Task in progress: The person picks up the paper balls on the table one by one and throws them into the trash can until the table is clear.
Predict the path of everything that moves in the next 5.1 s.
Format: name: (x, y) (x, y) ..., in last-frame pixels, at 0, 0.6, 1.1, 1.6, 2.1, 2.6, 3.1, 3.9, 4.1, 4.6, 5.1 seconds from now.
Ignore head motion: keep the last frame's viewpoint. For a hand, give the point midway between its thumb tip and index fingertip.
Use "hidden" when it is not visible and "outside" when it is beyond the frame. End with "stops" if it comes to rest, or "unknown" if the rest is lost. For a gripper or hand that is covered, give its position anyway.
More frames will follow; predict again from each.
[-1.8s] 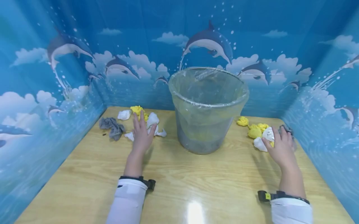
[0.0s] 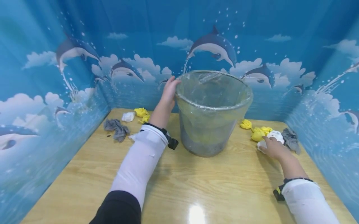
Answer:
small white paper ball: (261, 146) (261, 146) (260, 146) (261, 143) (261, 137) (269, 121) (277, 87) (246, 69) (237, 73) (225, 84) hidden
right hand: (260, 143) (261, 146) (258, 146) (257, 144) (257, 137) (265, 120) (272, 85) (240, 67) (231, 73) (219, 84) (219, 87)

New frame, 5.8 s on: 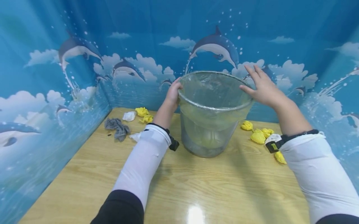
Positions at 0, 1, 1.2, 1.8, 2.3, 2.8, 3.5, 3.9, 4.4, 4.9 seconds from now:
yellow paper ball: (258, 137) (258, 137) (258, 137) (258, 137) (252, 137) (252, 140) (252, 140) (252, 139) (253, 135) (253, 126)
right hand: (242, 74) (262, 95) (256, 108) (250, 130) (249, 135) (249, 139) (250, 141) (250, 140) (250, 135) (250, 126)

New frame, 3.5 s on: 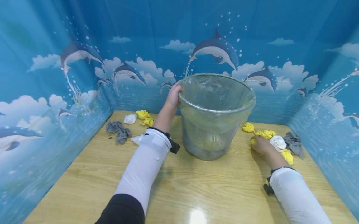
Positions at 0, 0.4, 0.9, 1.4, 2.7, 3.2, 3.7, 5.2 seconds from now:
yellow paper ball: (253, 142) (253, 141) (254, 137) (254, 128) (263, 80) (248, 80) (235, 84) (214, 143)
right hand: (251, 142) (251, 141) (251, 137) (251, 127) (256, 76) (239, 75) (226, 82) (229, 81)

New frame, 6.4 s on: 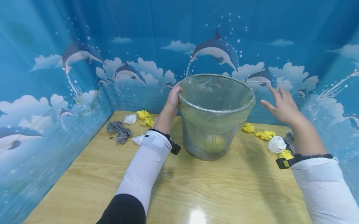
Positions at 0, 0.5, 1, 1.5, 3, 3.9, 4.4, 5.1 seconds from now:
yellow paper ball: (286, 156) (286, 156) (286, 156) (286, 156) (282, 159) (283, 156) (284, 155) (288, 148)
right hand: (265, 91) (280, 118) (281, 137) (279, 148) (276, 160) unknown

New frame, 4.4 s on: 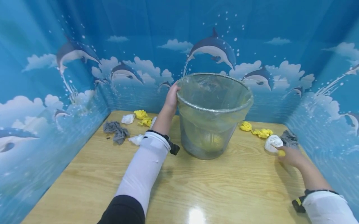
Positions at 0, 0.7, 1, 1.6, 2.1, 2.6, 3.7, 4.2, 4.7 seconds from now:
yellow paper ball: (282, 153) (285, 146) (285, 142) (284, 124) (281, 101) (269, 81) (199, 137) stops
right hand: (278, 153) (281, 145) (280, 141) (278, 122) (274, 96) (261, 76) (222, 77) (222, 79) (236, 75)

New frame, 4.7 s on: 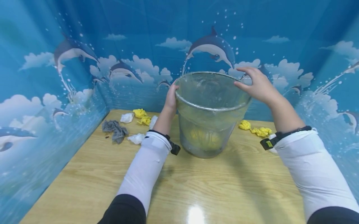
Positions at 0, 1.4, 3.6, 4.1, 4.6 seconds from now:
right hand: (234, 74) (285, 94) (283, 131) unknown

